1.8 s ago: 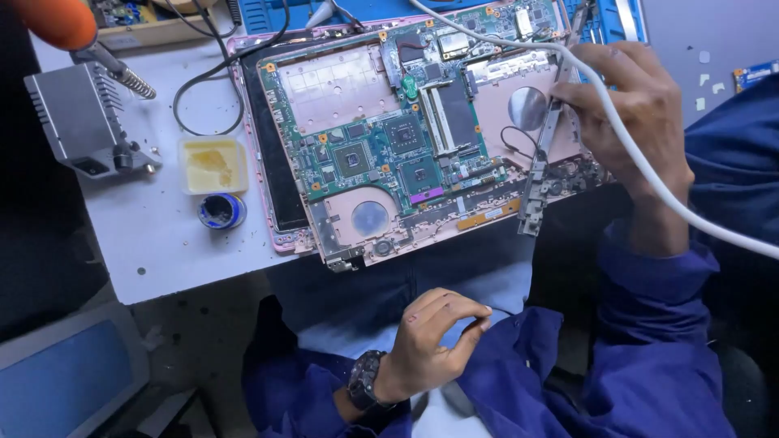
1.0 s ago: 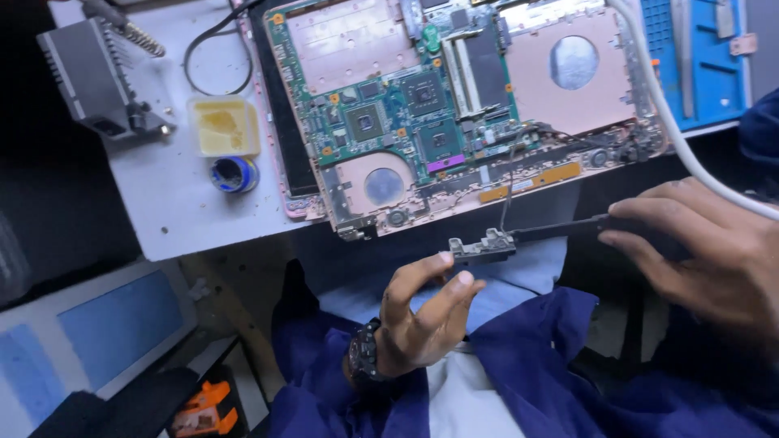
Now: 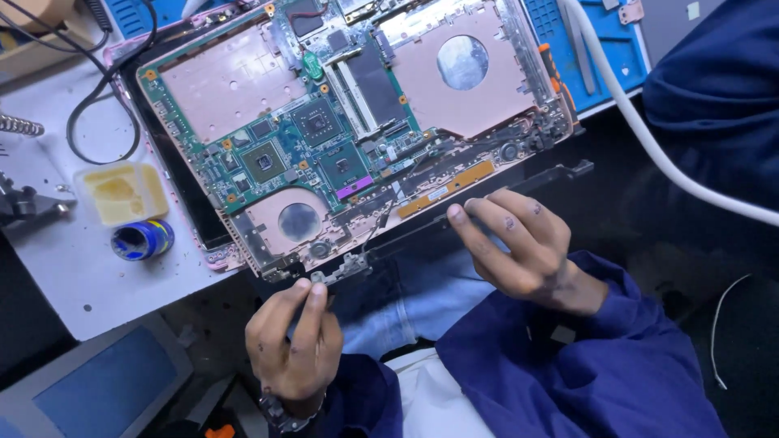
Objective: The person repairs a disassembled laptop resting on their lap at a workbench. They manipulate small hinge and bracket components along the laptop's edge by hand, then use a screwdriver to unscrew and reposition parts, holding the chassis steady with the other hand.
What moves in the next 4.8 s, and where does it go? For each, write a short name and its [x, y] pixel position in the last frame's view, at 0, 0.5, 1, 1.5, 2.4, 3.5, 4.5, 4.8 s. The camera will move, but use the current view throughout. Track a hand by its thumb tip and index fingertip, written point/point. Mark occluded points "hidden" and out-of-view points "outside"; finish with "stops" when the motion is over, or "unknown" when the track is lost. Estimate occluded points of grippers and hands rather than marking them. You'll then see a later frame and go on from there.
long black hinge cover strip with metal bracket and wire: [448, 221] [444, 222] [445, 222] [433, 218] [502, 289] [429, 312] [450, 302] [435, 299]
left hand: [317, 289]/[317, 288] [308, 283]/[319, 284] [311, 283]/[319, 282] [294, 288]/[306, 282] [400, 333]/[404, 332] [387, 374]/[396, 393] [461, 371]/[486, 380] [440, 373]/[462, 377]
right hand: [462, 217]/[451, 211] [519, 207]/[505, 212] [518, 201]/[547, 175] [533, 178]/[562, 145] [480, 346]/[459, 258] [502, 135]/[506, 137] [502, 166]/[518, 163] [495, 151]/[511, 153]

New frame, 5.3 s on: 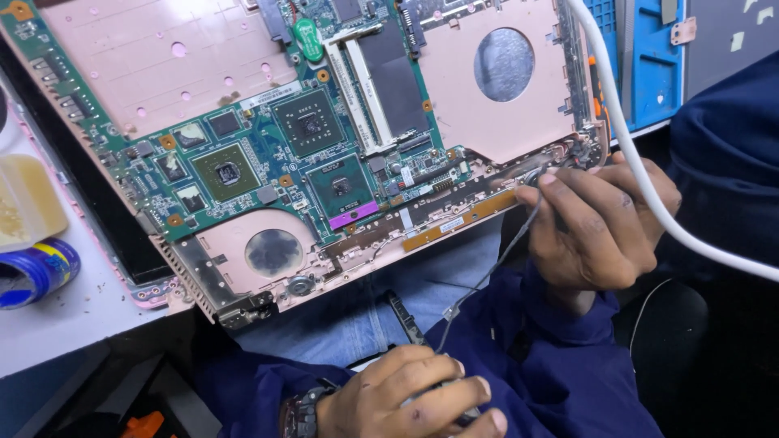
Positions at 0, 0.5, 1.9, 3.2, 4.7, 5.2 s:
long black hinge cover strip with metal bracket and wire: [414, 335] [410, 384] [356, 342] [335, 345] [283, 344] [268, 328]
left hand: [489, 412]/[505, 414] [467, 375]/[476, 350] [458, 268]/[461, 272] [468, 276]/[465, 242] [439, 273]/[436, 232] [454, 290]/[445, 256]
right hand: [522, 184]/[540, 181] [548, 207]/[555, 195] [552, 196]/[548, 167] [509, 204]/[510, 183] [486, 208]/[461, 201] [496, 198]/[462, 193]

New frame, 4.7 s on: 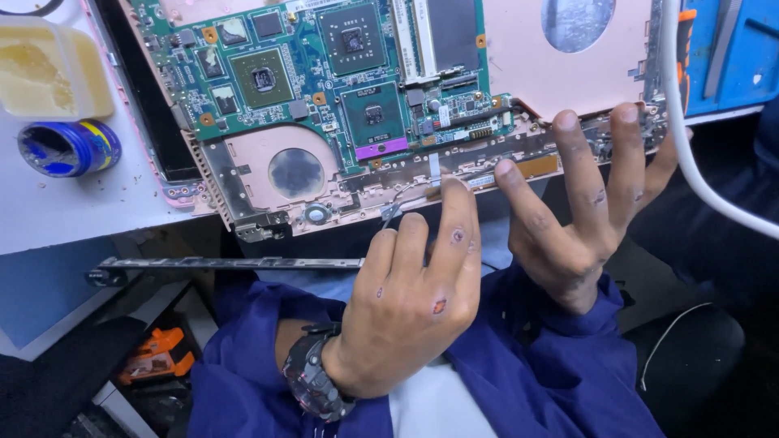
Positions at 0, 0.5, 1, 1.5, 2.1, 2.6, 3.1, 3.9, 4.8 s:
long black hinge cover strip with metal bracket and wire: [286, 263] [275, 246] [279, 247] [278, 250] [271, 246] stops
left hand: [454, 224]/[459, 185] [466, 245]/[464, 212] [460, 237]/[457, 216] [472, 239]/[465, 225] [470, 243]/[464, 224] [471, 238]/[465, 224] [467, 233]/[461, 224] [459, 206]/[458, 200] [471, 224]/[471, 194]
right hand: [520, 174]/[494, 162] [533, 168]/[497, 154] [533, 166]/[493, 155] [536, 179]/[491, 154] [519, 168]/[487, 159] [520, 175]/[481, 150] [534, 167]/[478, 167] [531, 171]/[475, 176] [472, 190]/[463, 174]

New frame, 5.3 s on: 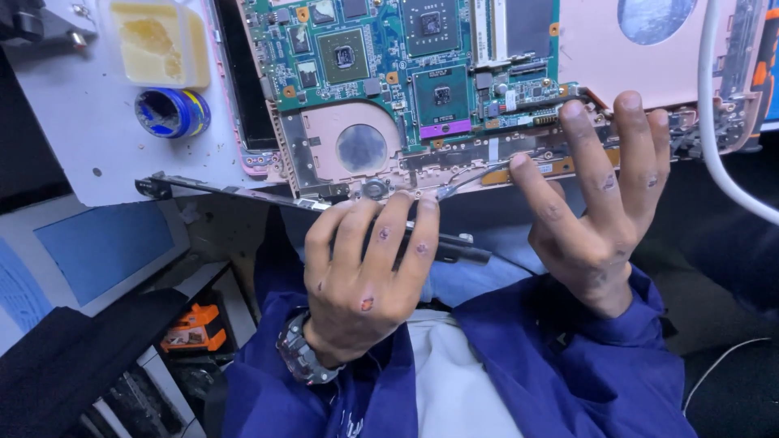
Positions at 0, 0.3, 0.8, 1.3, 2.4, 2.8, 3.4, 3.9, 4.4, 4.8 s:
long black hinge cover strip with metal bracket and wire: [310, 207] [388, 264] [383, 229] [388, 247] [393, 242] [390, 239] [391, 236] [382, 222] stops
left hand: [417, 209]/[431, 202] [473, 243]/[478, 219] [454, 250]/[402, 206] [437, 268]/[401, 227] [434, 262]/[405, 228] [436, 250]/[384, 223] [434, 242]/[379, 218] [426, 234]/[338, 220] [424, 235]/[343, 227] [404, 237]/[341, 231]
right hand: [558, 187]/[510, 155] [520, 181]/[499, 156] [528, 175]/[490, 148] [498, 164]/[473, 148] [460, 156]/[466, 167] [444, 161]/[454, 159] [449, 145]/[459, 160] [461, 179]/[445, 170] [442, 239]/[458, 167] [469, 179]/[461, 170]

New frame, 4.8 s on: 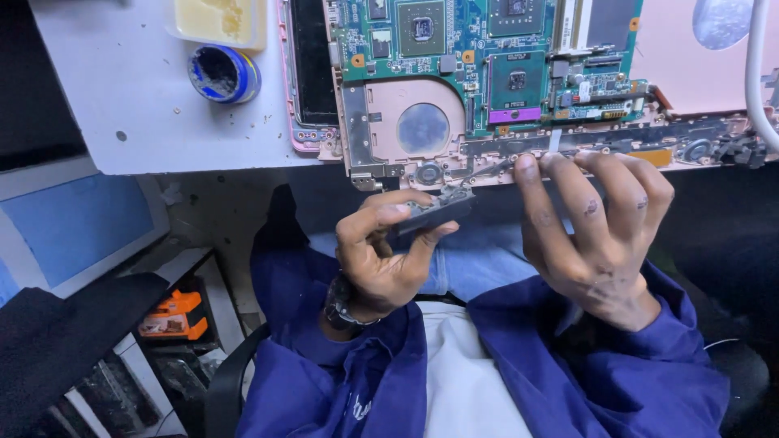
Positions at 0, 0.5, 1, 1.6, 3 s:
long black hinge cover strip with metal bracket and wire: [438, 213] [505, 198] [557, 189] [580, 200] [588, 191]
left hand: [452, 226]/[394, 216] [445, 226]/[396, 202] [427, 209]/[394, 189] [414, 213]/[394, 199] [407, 222]/[388, 211]
right hand: [527, 171]/[521, 161] [532, 172]/[525, 163] [532, 176]/[525, 164] [562, 182]/[564, 183] [718, 180]/outside

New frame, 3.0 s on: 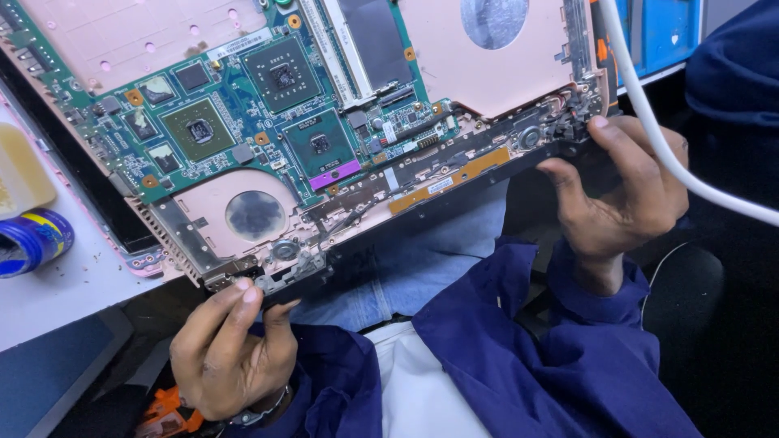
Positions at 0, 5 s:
long black hinge cover strip with metal bracket and wire: [432, 212] [389, 216]
left hand: [278, 296]/[251, 296] [270, 300]/[283, 283]

